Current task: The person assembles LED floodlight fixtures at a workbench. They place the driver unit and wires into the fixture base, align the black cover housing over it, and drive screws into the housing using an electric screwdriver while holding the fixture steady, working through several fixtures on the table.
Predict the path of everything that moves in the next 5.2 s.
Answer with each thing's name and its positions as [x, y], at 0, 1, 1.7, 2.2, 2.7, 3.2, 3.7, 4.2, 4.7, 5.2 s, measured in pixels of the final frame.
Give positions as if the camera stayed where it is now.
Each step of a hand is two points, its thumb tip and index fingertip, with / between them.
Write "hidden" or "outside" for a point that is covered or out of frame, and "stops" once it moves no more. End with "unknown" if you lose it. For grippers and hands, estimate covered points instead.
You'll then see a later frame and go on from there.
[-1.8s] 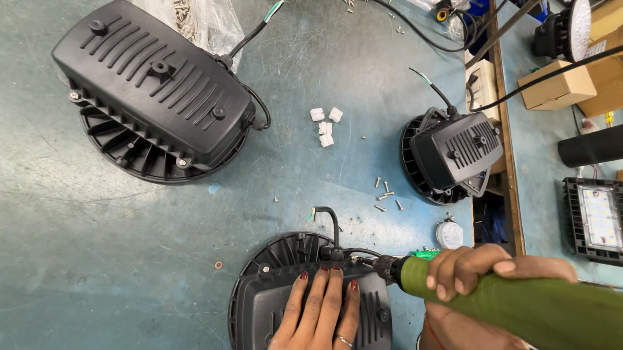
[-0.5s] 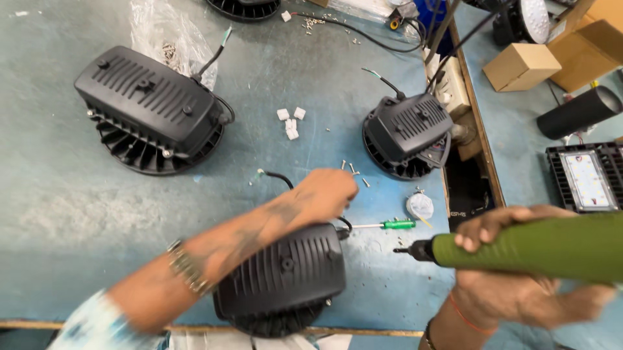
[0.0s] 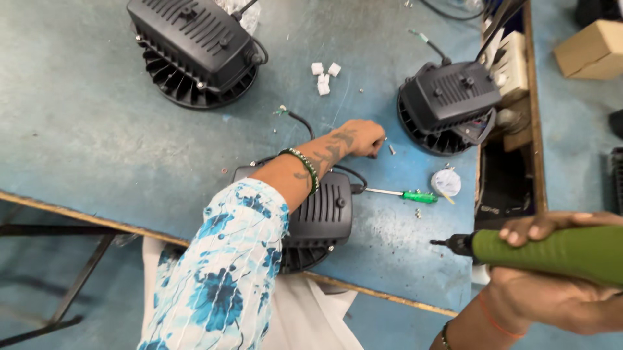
green electric screwdriver: [545, 251] [407, 279] [405, 277] [373, 251] [373, 276] [358, 282] [386, 275] [350, 272] [371, 271] [388, 243]
small silver screw: [383, 142] [265, 264] [266, 266] [250, 246] [248, 247] [261, 243] [248, 245] stops
left hand: [379, 157]/[378, 154] [262, 266]/[247, 249] [265, 267]/[250, 248] [249, 269]/[235, 225] [248, 264]/[234, 235] [256, 247]/[241, 236] [233, 238]/[209, 225] [283, 192]/[274, 160] [278, 191]/[272, 160] [281, 188]/[277, 163]
right hand: outside/[556, 243] outside/[464, 254] outside/[423, 261] [452, 337]/[371, 240] outside/[368, 257] outside/[382, 249] outside/[382, 253] [357, 340]/[367, 243] [387, 252]/[368, 273] [452, 288]/[382, 226]

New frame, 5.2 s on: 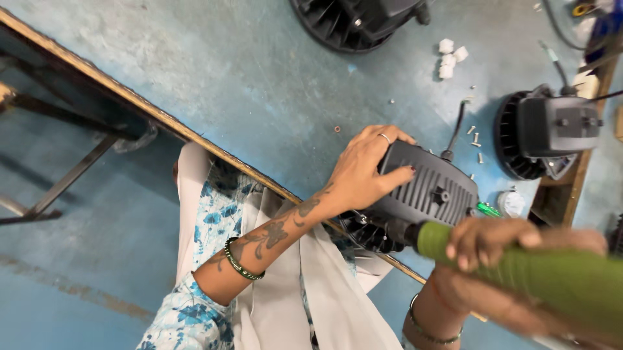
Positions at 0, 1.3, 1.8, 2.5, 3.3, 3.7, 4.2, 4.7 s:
green electric screwdriver: [521, 265] [565, 340] [551, 347] outside [588, 221] [542, 228] [593, 228] [542, 183]
left hand: [408, 174]/[405, 146] [405, 242]/[460, 200] [407, 247]/[458, 201] [417, 254]/[430, 165] [415, 200]/[425, 180] [414, 212]/[420, 204] [414, 210]/[430, 179] [438, 237]/[445, 224]
right hand: [590, 327]/[524, 250] outside/[571, 315] outside/[555, 327] outside [616, 242]/[610, 208] [596, 231]/[560, 249] outside/[595, 217] [606, 174]/[564, 194]

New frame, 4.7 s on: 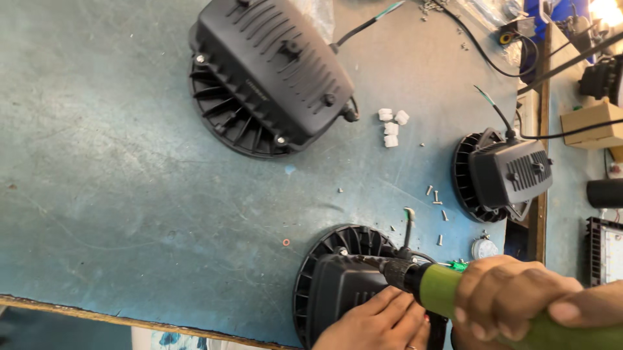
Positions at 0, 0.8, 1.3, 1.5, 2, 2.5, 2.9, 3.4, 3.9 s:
green electric screwdriver: [506, 309] [500, 304] [488, 299] [474, 298] [523, 310] outside outside outside outside
left hand: [414, 339]/[419, 320] [434, 338]/[425, 312] [439, 342]/[437, 312] [435, 332]/[436, 301] [413, 337]/[426, 304] [359, 335]/[397, 289] [342, 284]/[371, 246] [365, 314]/[403, 254] outside/[415, 279]
right hand: [570, 307]/[532, 323] [571, 309]/[542, 311] [555, 305]/[530, 303] [541, 311]/[513, 307] [589, 346]/[521, 295] outside outside/[583, 341] outside/[556, 318] outside

